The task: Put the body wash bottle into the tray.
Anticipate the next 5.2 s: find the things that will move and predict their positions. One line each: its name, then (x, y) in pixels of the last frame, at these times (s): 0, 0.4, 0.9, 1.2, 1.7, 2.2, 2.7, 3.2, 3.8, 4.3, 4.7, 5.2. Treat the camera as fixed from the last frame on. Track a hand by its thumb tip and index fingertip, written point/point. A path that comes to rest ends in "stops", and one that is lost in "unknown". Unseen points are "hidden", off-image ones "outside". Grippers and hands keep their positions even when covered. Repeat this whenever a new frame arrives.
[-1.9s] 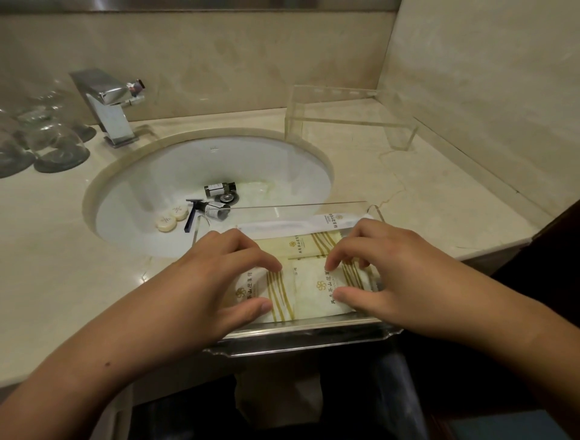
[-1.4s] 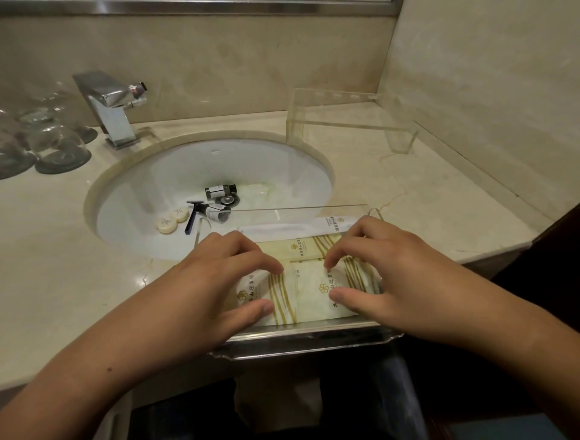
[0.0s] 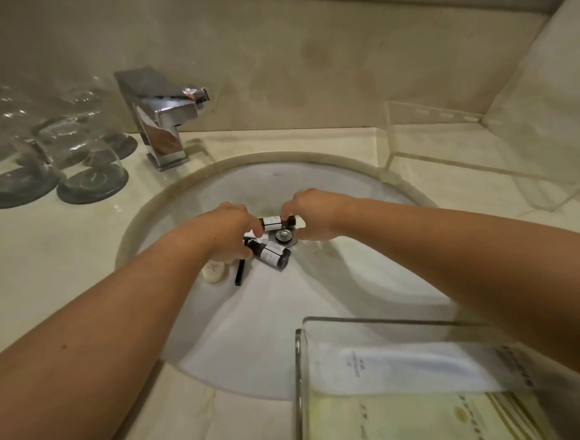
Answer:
small dark bottle with white label: (270, 253) (272, 255) (271, 263) (270, 259) (294, 234) (360, 339) outside outside outside outside outside outside
small olive bottle with white label: (275, 223) (273, 223) (272, 225) (286, 212) (366, 214) (507, 347) outside outside outside outside outside outside
left hand: (253, 251)/(264, 233) (259, 261)/(272, 243) (263, 267)/(267, 252) (263, 264)/(263, 252) (290, 250)/(288, 234) (368, 396)/(369, 346) outside outside outside outside outside outside
right hand: (293, 233)/(286, 220) (280, 229)/(267, 220) (279, 228)/(268, 215) (287, 219)/(286, 204) (362, 216)/(375, 195) (530, 381)/(565, 361) outside outside outside outside outside outside

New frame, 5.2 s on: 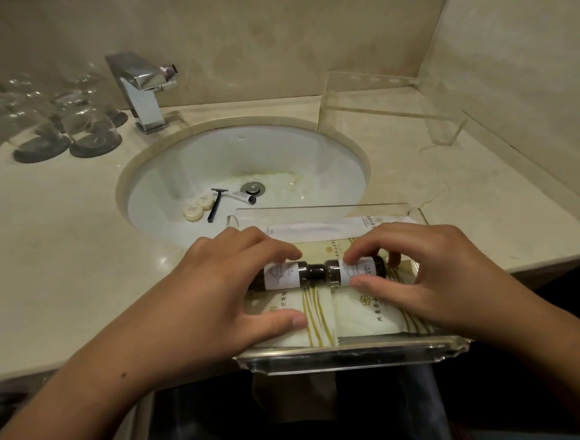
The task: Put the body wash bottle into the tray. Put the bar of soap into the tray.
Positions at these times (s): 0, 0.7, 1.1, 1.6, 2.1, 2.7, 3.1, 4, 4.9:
round wrapped white soap: (193, 212) (193, 212) (193, 212) (193, 212) (193, 212) (196, 211) (198, 190) (335, 211) (397, 238)
round wrapped white soap: (206, 202) (206, 202) (206, 202) (206, 202) (206, 202) (206, 198) (216, 167) (412, 252) (443, 302)
left hand: (306, 324)/(305, 257) (293, 292)/(302, 250) (283, 260)/(290, 223) (195, 195)/(196, 176) (198, 213)/(192, 200) (193, 220)/(191, 208) (201, 200)/(193, 185) (335, 232)/(351, 187) (401, 262)/(421, 222)
right hand: (354, 286)/(345, 268) (354, 287)/(342, 262) (320, 256)/(309, 230) (236, 180)/(234, 170) (211, 203)/(212, 190) (205, 207)/(210, 196) (218, 178)/(218, 161) (428, 273)/(386, 241) (433, 331)/(404, 285)

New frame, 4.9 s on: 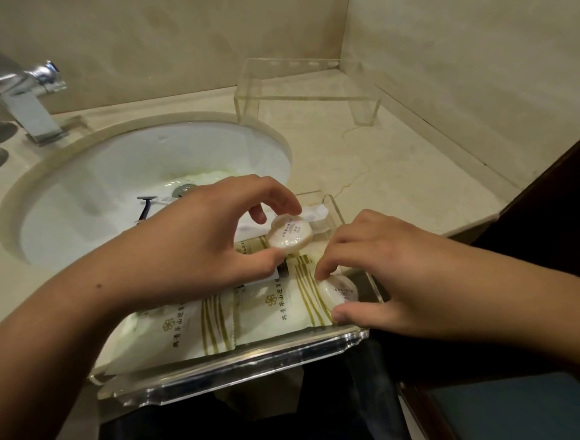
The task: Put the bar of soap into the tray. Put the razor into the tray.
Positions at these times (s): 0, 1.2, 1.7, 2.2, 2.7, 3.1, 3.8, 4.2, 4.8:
round wrapped white soap: (290, 233) (323, 257) stops
dark blue disposable razor: (146, 208) (146, 208) (146, 208) (146, 208) (146, 208) (142, 215) (142, 201) (152, 175) (157, 187)
small white tube with black cap: (165, 201) (165, 201) (165, 201) (165, 201) (165, 201) (165, 201) (166, 198) (177, 175) (189, 171)
left hand: (290, 259)/(308, 213) (332, 268)/(347, 247) (333, 265)/(348, 242) (183, 154)/(199, 135) (134, 203)/(136, 196) (145, 219)/(129, 220) (130, 214)/(120, 213) (140, 186)/(135, 187) (140, 193)/(135, 184)
right hand: (328, 324)/(305, 280) (328, 311)/(330, 287) (323, 294)/(330, 277) (212, 167)/(214, 152) (174, 181)/(184, 177) (173, 198)/(182, 189) (181, 198)/(181, 191) (190, 178)/(197, 174) (209, 188)/(206, 175)

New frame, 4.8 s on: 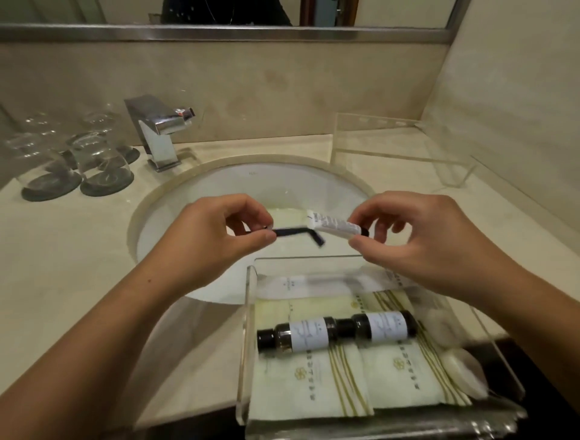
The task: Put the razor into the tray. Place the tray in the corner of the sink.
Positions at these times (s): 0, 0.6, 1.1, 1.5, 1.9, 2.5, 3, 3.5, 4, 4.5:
small dark bottle with white label: (301, 336) (301, 336) (301, 336) (301, 336) (301, 336) (301, 336) (298, 327) (350, 260) (372, 191) (363, 179)
small olive bottle with white label: (381, 327) (381, 327) (381, 327) (381, 327) (381, 327) (381, 327) (381, 327) (427, 265) (427, 196) (411, 183)
round wrapped white soap: (441, 327) (441, 327) (441, 327) (441, 327) (441, 327) (441, 327) (445, 330) (489, 274) (474, 209) (456, 196)
round wrapped white soap: (465, 373) (465, 373) (465, 373) (465, 373) (465, 373) (465, 373) (469, 374) (508, 309) (482, 228) (460, 211)
dark blue disposable razor: (288, 231) (321, 332) (321, 386) (315, 392) (319, 388) (333, 408) (335, 398) (392, 308) (397, 211) (384, 192)
small white tube with black cap: (336, 226) (381, 357) (350, 408) (322, 416) (321, 419) (326, 435) (327, 426) (383, 328) (389, 222) (377, 201)
clear acrylic tray with toiletry packets: (367, 340) (367, 340) (367, 340) (367, 340) (367, 340) (351, 316) (342, 309) (387, 258) (395, 203) (386, 190)
left hand: (275, 235)/(271, 226) (296, 343)/(292, 329) (292, 411)/(293, 382) (287, 414)/(298, 385) (297, 427)/(298, 395) outside/(275, 341) outside/(287, 339) (391, 356)/(347, 252) (393, 233)/(370, 179) (376, 211)/(360, 167)
right hand: (351, 244)/(348, 231) (413, 386)/(412, 366) outside/(372, 407) outside/(335, 390) outside/(333, 393) outside/(470, 314) outside/(463, 314) (486, 369)/(517, 254) (454, 242)/(492, 184) (434, 219)/(467, 173)

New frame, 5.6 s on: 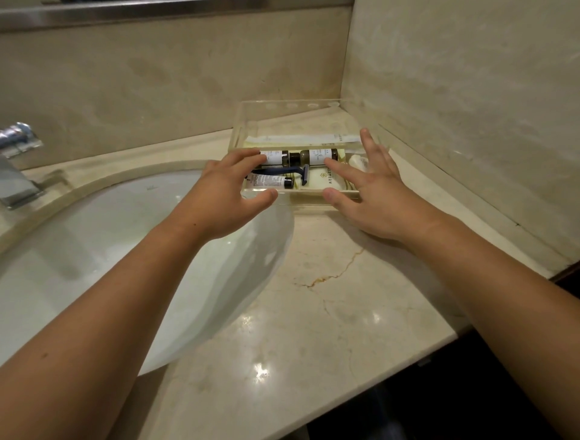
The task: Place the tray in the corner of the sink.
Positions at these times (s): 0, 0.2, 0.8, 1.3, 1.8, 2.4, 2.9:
small dark bottle with white label: (270, 158) (271, 158) (272, 157) (271, 148) (272, 140) (270, 134) (270, 130)
small olive bottle with white label: (317, 157) (317, 157) (317, 157) (317, 151) (316, 142) (314, 136) (314, 132)
round wrapped white soap: (359, 162) (358, 162) (355, 158) hidden hidden (351, 136) (348, 131)
dark blue disposable razor: (279, 171) (280, 169) (288, 166) (289, 158) (292, 151) (279, 141) (278, 135)
small white tube with black cap: (269, 182) (270, 180) (274, 172) (280, 167) (288, 159) (275, 148) (275, 141)
clear acrylic tray with toiletry packets: (306, 165) (305, 164) (303, 161) (302, 154) (301, 148) (302, 138) (300, 134)
left hand: (273, 188)/(265, 152) (273, 186)/(265, 151) (273, 180)/(267, 150) (272, 174)/(271, 151) (273, 169)/(280, 150) (278, 158)/(242, 132) (268, 157)/(242, 133)
right hand: (326, 191)/(327, 157) (326, 189)/(327, 158) (327, 179)/(326, 153) (326, 173)/(327, 151) (325, 167)/(347, 149) (324, 155)/(366, 120) (333, 155)/(367, 119)

